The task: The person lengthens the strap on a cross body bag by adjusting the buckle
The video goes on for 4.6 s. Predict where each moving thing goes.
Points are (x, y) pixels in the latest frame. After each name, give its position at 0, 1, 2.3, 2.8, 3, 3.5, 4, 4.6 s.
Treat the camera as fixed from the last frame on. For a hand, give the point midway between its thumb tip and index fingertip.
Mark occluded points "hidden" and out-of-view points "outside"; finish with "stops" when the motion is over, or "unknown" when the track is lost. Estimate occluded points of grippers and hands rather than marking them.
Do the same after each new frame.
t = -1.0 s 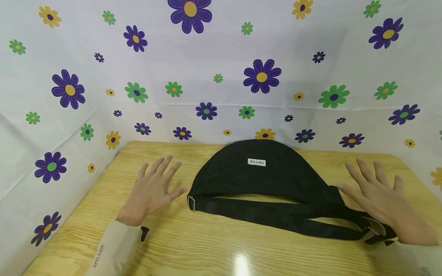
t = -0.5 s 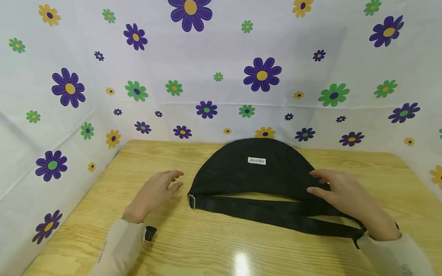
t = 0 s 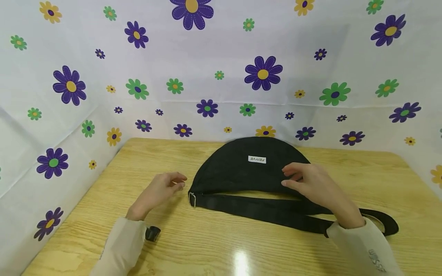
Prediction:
left hand: (188, 181) (191, 188) (197, 185) (198, 181) (198, 179) (202, 184) (206, 182) (207, 180)
right hand: (281, 176) (235, 189) (220, 196) (220, 194) (219, 192) (222, 188) stops

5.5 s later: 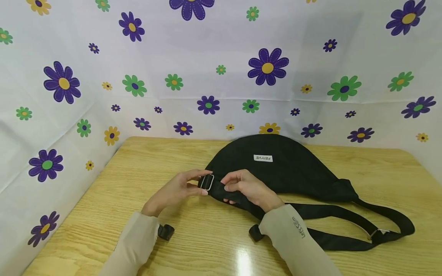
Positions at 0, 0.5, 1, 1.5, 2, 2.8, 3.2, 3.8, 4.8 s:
right hand: (223, 186) (217, 183) (226, 190) (227, 188) (222, 185) (227, 190) (230, 191) (221, 185) (213, 181)

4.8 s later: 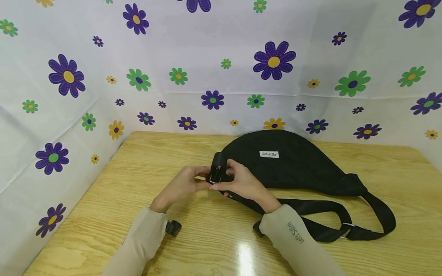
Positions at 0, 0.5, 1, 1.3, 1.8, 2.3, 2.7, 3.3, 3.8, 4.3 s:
left hand: (217, 177) (216, 176) (215, 176) (213, 177) (211, 177) (209, 176) (209, 177) (208, 176) (208, 174) (232, 172)
right hand: (217, 177) (214, 177) (219, 175) (227, 176) (237, 179) (247, 180) (252, 180) (259, 181) stops

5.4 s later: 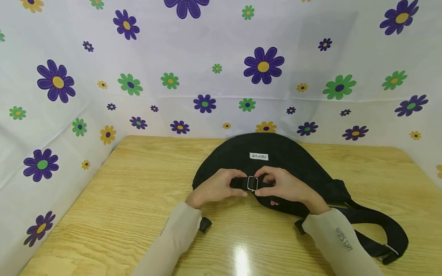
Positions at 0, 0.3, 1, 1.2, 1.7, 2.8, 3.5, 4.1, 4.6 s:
left hand: (249, 184) (248, 184) (253, 182) (253, 182) (252, 181) (253, 180) (256, 181) (249, 174) (252, 176)
right hand: (257, 185) (269, 186) (271, 187) (271, 186) (270, 187) (265, 184) (258, 181) (271, 189) (267, 185)

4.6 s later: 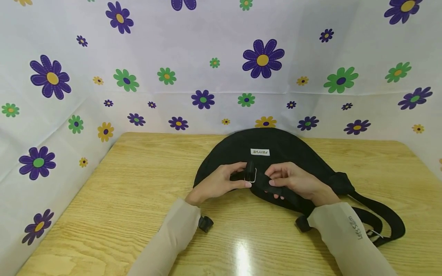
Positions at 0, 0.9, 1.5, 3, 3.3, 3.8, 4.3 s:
right hand: (266, 181) (268, 184) (261, 178) (253, 173) stops

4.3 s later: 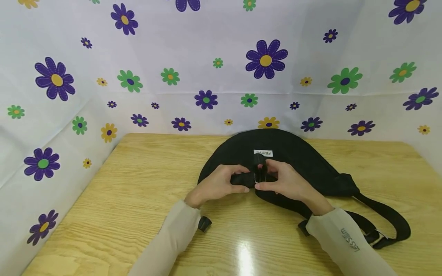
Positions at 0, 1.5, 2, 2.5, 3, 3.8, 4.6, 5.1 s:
left hand: (250, 180) (232, 182) (232, 185) (225, 184) (221, 187) (218, 192) (199, 204) (186, 197)
right hand: (256, 177) (286, 186) (287, 187) (287, 192) (291, 194) (321, 199) (360, 198) (371, 194)

